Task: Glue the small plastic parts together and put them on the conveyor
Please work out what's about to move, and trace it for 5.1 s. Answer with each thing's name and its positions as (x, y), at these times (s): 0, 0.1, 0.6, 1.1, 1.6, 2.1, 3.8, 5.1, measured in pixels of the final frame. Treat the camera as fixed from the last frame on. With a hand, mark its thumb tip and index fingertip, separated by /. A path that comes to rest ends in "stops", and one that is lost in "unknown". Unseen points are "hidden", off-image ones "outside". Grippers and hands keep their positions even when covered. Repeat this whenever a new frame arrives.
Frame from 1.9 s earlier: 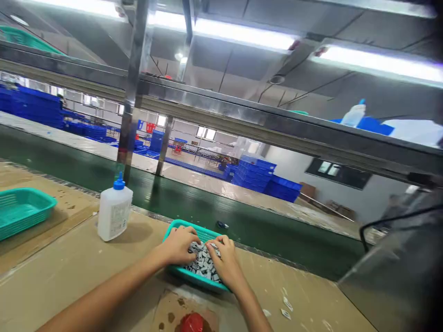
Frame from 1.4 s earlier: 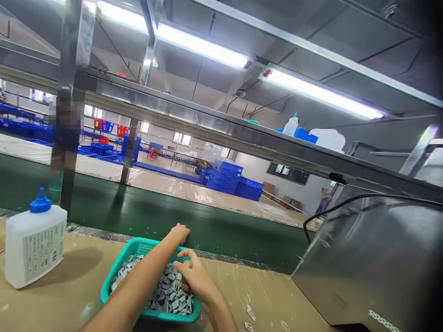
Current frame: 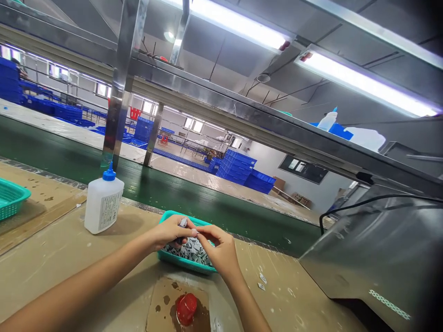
navy and grey plastic part: (183, 223) (184, 226) (195, 260) (188, 247) (192, 243) (200, 242) (207, 241) (188, 205)
small grey plastic piece: (195, 232) (197, 238) (201, 280) (202, 303) outside outside (221, 312) hidden
left hand: (201, 232)/(194, 233) (203, 238)/(195, 237) (205, 293)/(195, 273) (192, 263)/(198, 252) (188, 237)/(199, 236) (195, 244)/(197, 235) (194, 234)/(199, 232) (179, 203)/(179, 201)
right hand: (199, 233)/(193, 232) (200, 237)/(195, 235) (207, 279)/(198, 285) (207, 306)/(202, 304) outside outside (227, 306)/(222, 305) (208, 256)/(199, 246)

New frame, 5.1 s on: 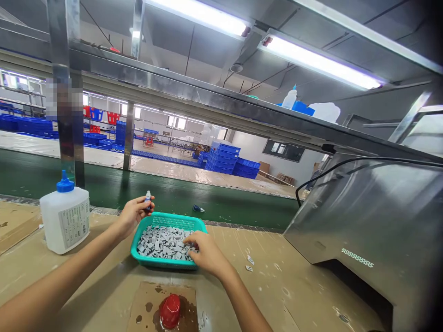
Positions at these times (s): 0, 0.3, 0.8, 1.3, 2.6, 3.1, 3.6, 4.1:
navy and grey plastic part: (147, 202) (144, 201) (133, 205) stops
navy and grey plastic part: (199, 209) (199, 209) (197, 209) (184, 208) (151, 239) (160, 248) (163, 258) (165, 253)
small grey plastic piece: hidden hidden hidden (197, 241) outside (191, 323) (190, 247) hidden
left hand: (154, 202)/(156, 200) (146, 199)/(145, 199) (197, 207)/(196, 204) (183, 209)/(183, 208) (167, 226)/(170, 223) (178, 243)/(180, 233) (184, 256)/(183, 247) (184, 255)/(176, 246)
right hand: (191, 250)/(181, 242) (191, 253)/(184, 251) (200, 232)/(197, 232) (198, 245)/(198, 241) outside (195, 324)/(192, 322) (193, 252)/(193, 247) (186, 254)/(185, 243)

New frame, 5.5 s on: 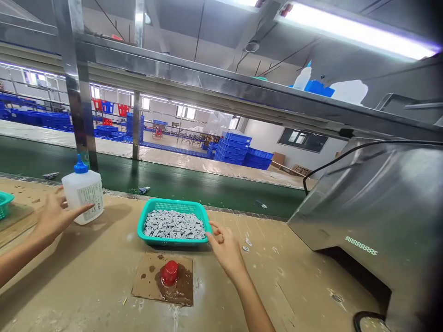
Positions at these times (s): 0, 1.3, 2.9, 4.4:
white glue bottle with blue nozzle: (83, 194) (122, 254) (77, 200) (77, 200)
navy and grey plastic part: (262, 205) (262, 205) (262, 205) (202, 193)
left hand: (93, 200)/(63, 185) (97, 248)/(125, 239) unknown
right hand: (207, 233)/(207, 224) (240, 228)/(240, 219) (181, 215)/(178, 215) (220, 229)/(221, 229)

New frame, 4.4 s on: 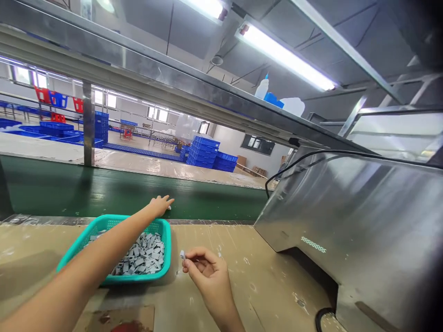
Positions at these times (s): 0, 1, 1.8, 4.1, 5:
navy and grey plastic part: (168, 206) outside outside (123, 198) (74, 205)
small grey plastic piece: (183, 255) (120, 327) (116, 331) hidden hidden
left hand: (175, 209)/(177, 202) outside/(71, 326) outside/(80, 324) (126, 191)/(127, 194) (132, 251)/(144, 237)
right hand: (185, 260)/(186, 258) (130, 329)/outside (129, 331)/outside (157, 257)/(147, 264) (149, 245)/(140, 241)

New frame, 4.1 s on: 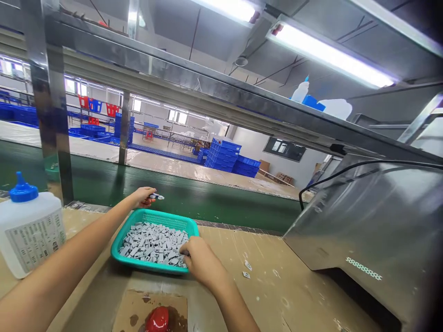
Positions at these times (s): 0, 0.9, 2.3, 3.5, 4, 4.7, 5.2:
navy and grey plastic part: (155, 196) (122, 199) (122, 199) hidden hidden hidden hidden
small grey plastic piece: hidden hidden hidden (172, 234) (171, 241) (260, 252) (166, 316)
left hand: (157, 190)/(157, 193) (168, 245)/(176, 234) (154, 231)/(169, 226) (173, 234)/(170, 233) (173, 240)/(168, 240) (155, 232)/(158, 230) (153, 231)/(157, 229)
right hand: (188, 255)/(180, 260) (182, 243)/(173, 238) (183, 239)/(181, 230) (176, 238)/(172, 236) (176, 244)/(172, 242) (256, 248)/(254, 252) (179, 318)/(173, 318)

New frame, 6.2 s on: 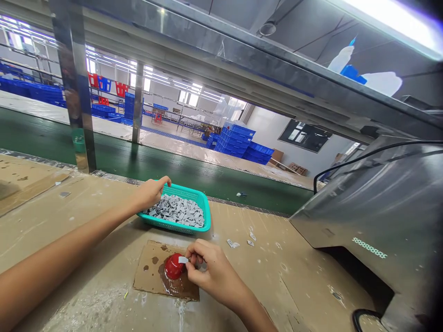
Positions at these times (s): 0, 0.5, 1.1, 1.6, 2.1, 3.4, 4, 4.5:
navy and grey plastic part: (241, 195) (241, 195) (241, 195) (234, 185) (233, 165) (192, 244) (193, 235) (194, 220)
small grey plastic piece: (183, 260) (183, 257) (185, 257) (188, 258) (190, 259) (195, 244) hidden hidden
left hand: (157, 190)/(170, 187) (156, 189)/(167, 188) (163, 187)/(176, 183) (227, 192)/(228, 187) (226, 176)/(225, 175) (190, 252)/(204, 246) (197, 248)/(203, 227) (185, 214)/(198, 221)

